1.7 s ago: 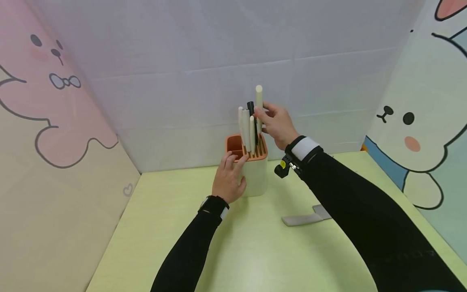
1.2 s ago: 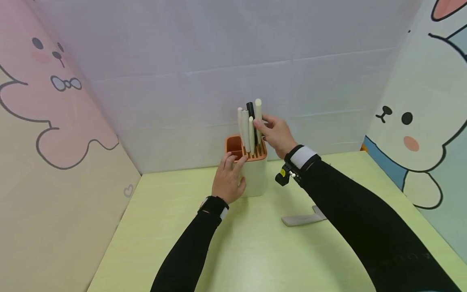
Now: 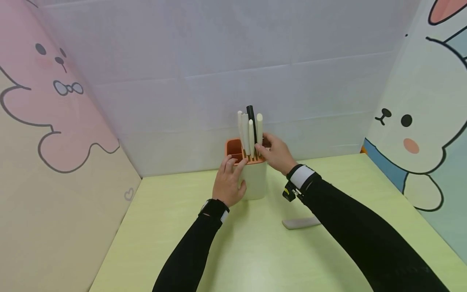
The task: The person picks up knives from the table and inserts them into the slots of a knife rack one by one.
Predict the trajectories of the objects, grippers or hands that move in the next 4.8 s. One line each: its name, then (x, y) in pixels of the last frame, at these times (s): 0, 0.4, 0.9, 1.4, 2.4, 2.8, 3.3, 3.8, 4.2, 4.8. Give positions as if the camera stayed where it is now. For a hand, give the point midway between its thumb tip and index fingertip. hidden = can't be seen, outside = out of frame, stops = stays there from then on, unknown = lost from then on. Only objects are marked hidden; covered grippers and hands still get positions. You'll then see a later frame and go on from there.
broad knife with pale pink handle: (314, 221) (314, 221) (314, 221) (314, 221) (314, 221) (314, 221) (324, 219) (326, 219) (324, 217) (322, 216)
left hand: (244, 170) (244, 170) (245, 170) (245, 170) (244, 170) (244, 170) (250, 170) (260, 171) stops
right hand: (256, 139) (257, 144) (259, 147) (262, 147) (324, 214) (308, 225) (307, 223) stops

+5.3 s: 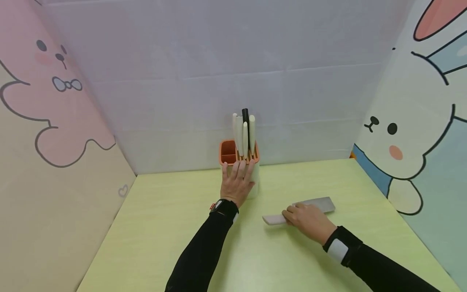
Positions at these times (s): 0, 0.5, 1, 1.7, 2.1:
broad knife with pale pink handle: (299, 211) (296, 196) (314, 165) (305, 138) (295, 129)
right hand: (286, 219) (288, 202) (311, 166) (309, 129) (299, 118)

